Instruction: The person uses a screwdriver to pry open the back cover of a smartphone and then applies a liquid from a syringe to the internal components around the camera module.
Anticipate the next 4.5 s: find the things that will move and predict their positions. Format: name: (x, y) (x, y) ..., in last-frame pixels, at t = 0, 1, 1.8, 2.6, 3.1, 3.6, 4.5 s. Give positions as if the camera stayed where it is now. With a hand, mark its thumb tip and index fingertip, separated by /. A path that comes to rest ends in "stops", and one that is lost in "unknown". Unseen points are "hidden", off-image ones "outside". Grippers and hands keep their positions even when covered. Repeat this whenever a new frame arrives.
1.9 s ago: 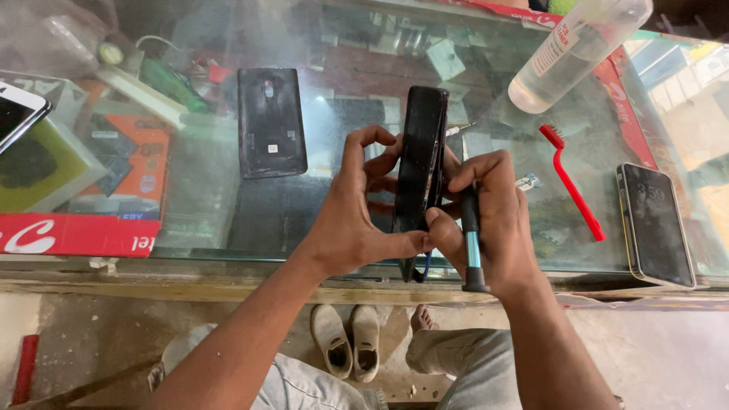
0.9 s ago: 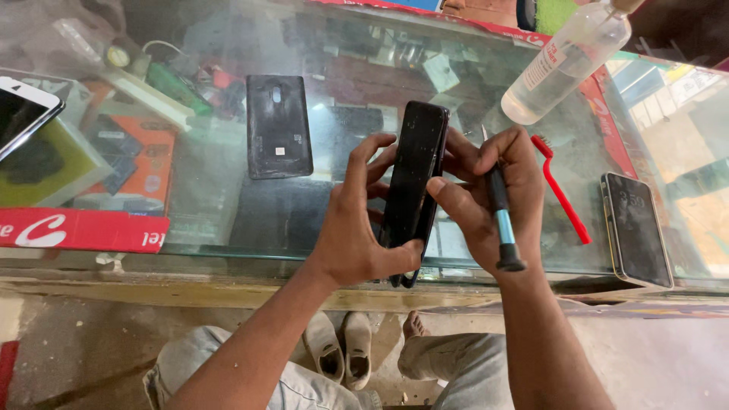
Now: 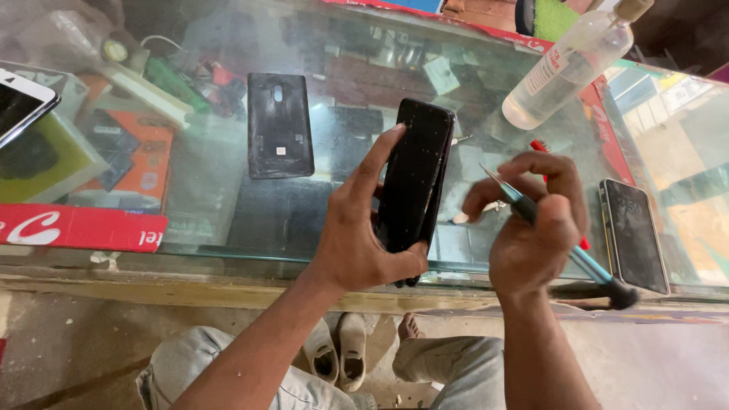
black and teal screwdriver: (556, 236) (481, 233) (573, 215) (544, 209) (533, 210) (553, 208) (537, 212)
left hand: (415, 248)/(394, 128) (411, 237)/(377, 166) (398, 227)/(387, 187) (401, 229)/(386, 198) (398, 220)/(385, 180) (401, 227)/(394, 180) (401, 237)/(387, 179)
right hand: (550, 193)/(506, 178) (459, 180)/(483, 189) (512, 182)/(521, 185) (518, 186)/(511, 203) (525, 184)/(504, 191) (480, 203)/(511, 175) (486, 184)/(507, 178)

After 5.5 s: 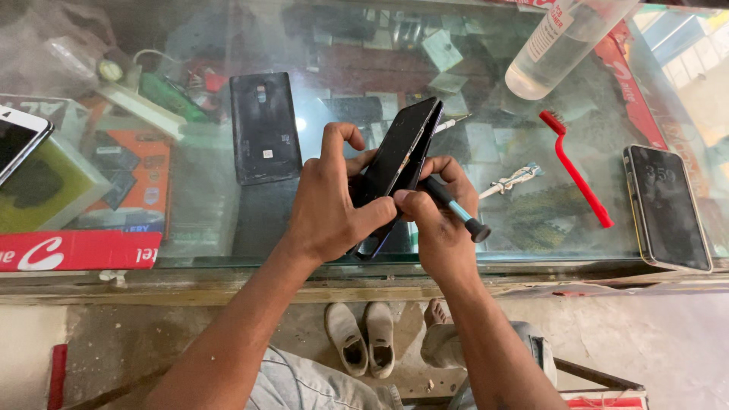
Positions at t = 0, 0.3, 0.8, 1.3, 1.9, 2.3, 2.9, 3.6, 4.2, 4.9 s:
black smartphone with blue frame: (395, 171) (397, 173) (400, 168) (385, 193) (385, 194) (358, 226) (338, 214) (361, 180) (379, 234) (390, 271)
black and teal screwdriver: (447, 200) (448, 198) (449, 208) (447, 214) (443, 215) (433, 212) (429, 185) (445, 224) (558, 311) (532, 373)
left hand: (387, 203)/(356, 145) (382, 199)/(358, 149) (409, 204)/(382, 134) (430, 156)/(426, 112) (418, 146)/(412, 104) (378, 171)/(402, 135) (377, 167)/(385, 150) (389, 187)/(364, 104) (397, 264)/(367, 177) (429, 302)/(386, 227)
right hand: (406, 193)/(418, 178) (405, 193)/(418, 179) (402, 202)/(423, 177) (398, 209)/(424, 182) (393, 216)/(422, 187) (388, 186)/(431, 180) (375, 174)/(423, 156) (405, 166)/(444, 201) (531, 277)/(514, 245) (478, 331)/(500, 322)

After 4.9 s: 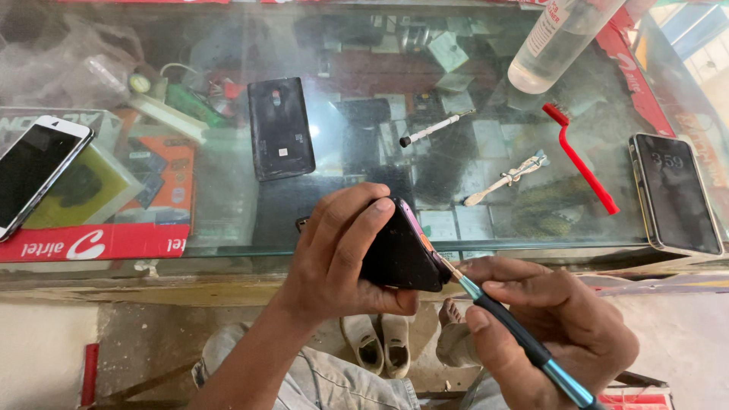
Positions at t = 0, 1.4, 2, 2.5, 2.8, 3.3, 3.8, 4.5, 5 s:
black smartphone with blue frame: (393, 247) (400, 274) (380, 188) (371, 177) (365, 173) (371, 172) (415, 285) (407, 264) (409, 260)
black and teal screwdriver: (524, 339) (465, 293) (411, 209) (426, 194) (416, 192) (457, 180) (498, 233) (545, 345) (520, 307)
left hand: (430, 278)/(388, 205) (404, 227)/(392, 176) (363, 134)/(375, 139) (390, 237)/(366, 142) (359, 208)/(348, 159) (358, 287)/(376, 177) (385, 372)/(455, 222) (443, 315)/(400, 216) (450, 314)/(392, 222)
right hand: (474, 303)/(495, 296) (406, 313)/(452, 261) (395, 203)/(403, 186) (388, 191)/(405, 172) (379, 192)/(395, 169) (420, 154)/(424, 146) (453, 211)/(422, 213) (519, 300)/(491, 283) (454, 291)/(471, 273)

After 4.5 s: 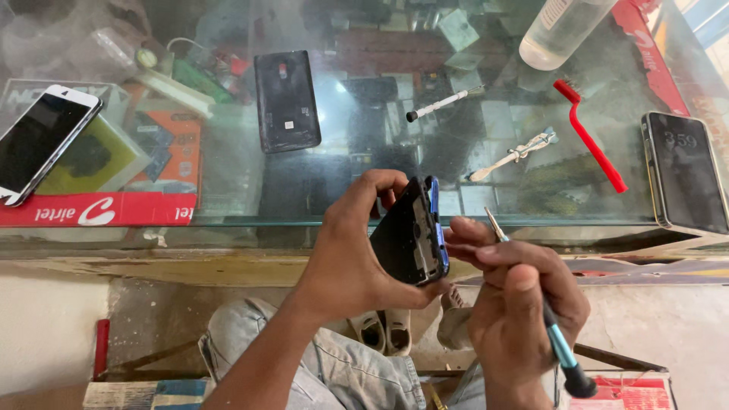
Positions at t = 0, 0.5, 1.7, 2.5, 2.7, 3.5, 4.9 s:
black smartphone with blue frame: (408, 233) (410, 231) (394, 304) (376, 296) (379, 297) (386, 292) (419, 311)
black and teal screwdriver: (540, 307) (517, 277) (525, 375) (492, 387) (503, 381) (507, 369) (559, 385)
left hand: (442, 283)/(402, 186) (448, 283)/(394, 193) (430, 365)/(384, 259) (426, 322)/(341, 262) (424, 325)/(339, 265) (430, 314)/(348, 256) (458, 307)/(391, 288)
right hand: (516, 264)/(489, 251) (453, 261)/(471, 244) (475, 378)/(503, 342) (462, 362)/(485, 354) (472, 362)/(492, 355) (471, 334)/(489, 336) (520, 362)/(536, 360)

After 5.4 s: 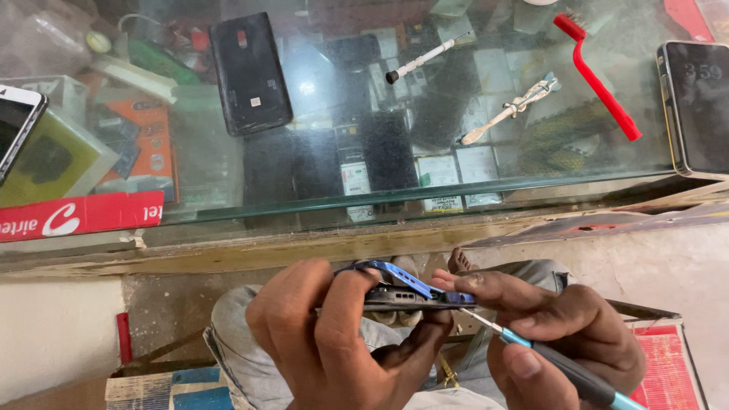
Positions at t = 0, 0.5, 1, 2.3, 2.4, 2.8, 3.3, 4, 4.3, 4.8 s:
black smartphone with blue frame: (393, 293) (393, 289) (389, 286) (404, 291) (405, 304) (413, 314) (407, 286) (394, 265) (396, 260) (397, 299)
black and teal screwdriver: (564, 367) (560, 360) (528, 365) (541, 373) (546, 381) (546, 384) (542, 360) (516, 332) (547, 336) (552, 371)
left hand: (439, 300)/(363, 268) (437, 287)/(364, 265) (432, 285)/(358, 262) (454, 285)/(368, 273) (452, 287)/(367, 289) (471, 302)/(381, 295) (456, 276)/(385, 273) (450, 268)/(379, 249) (466, 270)/(378, 241) (466, 282)/(374, 279)
right hand: (516, 338)/(531, 333) (513, 332)/(528, 330) (485, 328)/(512, 322) (499, 346)/(533, 339) (495, 357)/(518, 346) (499, 367)/(533, 351) (494, 332)/(528, 326) (456, 286)/(491, 281) (476, 294)/(512, 290) (494, 328)/(538, 322)

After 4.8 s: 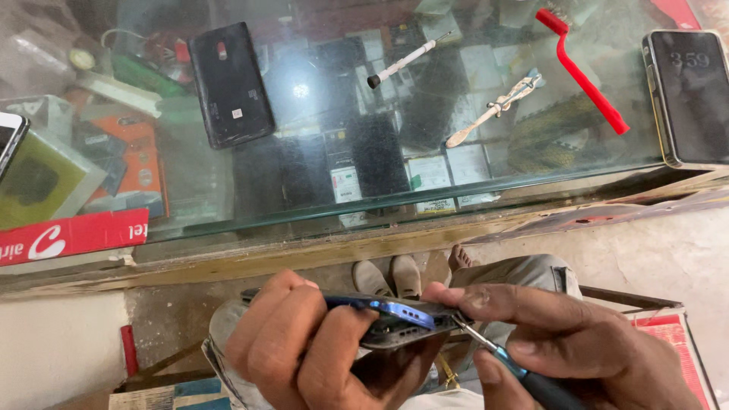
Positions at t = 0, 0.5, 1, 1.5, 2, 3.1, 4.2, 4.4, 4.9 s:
black smartphone with blue frame: (378, 319) (363, 317) (352, 307) (359, 290) (391, 295) (394, 296) (410, 253) (423, 252) (448, 235)
black and teal screwdriver: (541, 386) (558, 385) (516, 392) (517, 372) (548, 375) (537, 368) (503, 311) (522, 293) (532, 281)
left hand: (450, 296)/(352, 301) (393, 307)/(380, 329) (400, 305)/(366, 323) (432, 251)/(366, 288) (454, 301)/(340, 273) (443, 290)/(349, 286) (348, 206)/(369, 197) (359, 206)/(373, 193) (424, 288)/(421, 233)
right hand: (482, 341)/(526, 334) (500, 342)/(554, 345) (489, 340)/(507, 336) (468, 326)/(504, 327) (495, 343)/(528, 339) (483, 320)/(531, 315) (437, 285)/(425, 246) (460, 256)/(440, 237) (478, 223)/(471, 190)

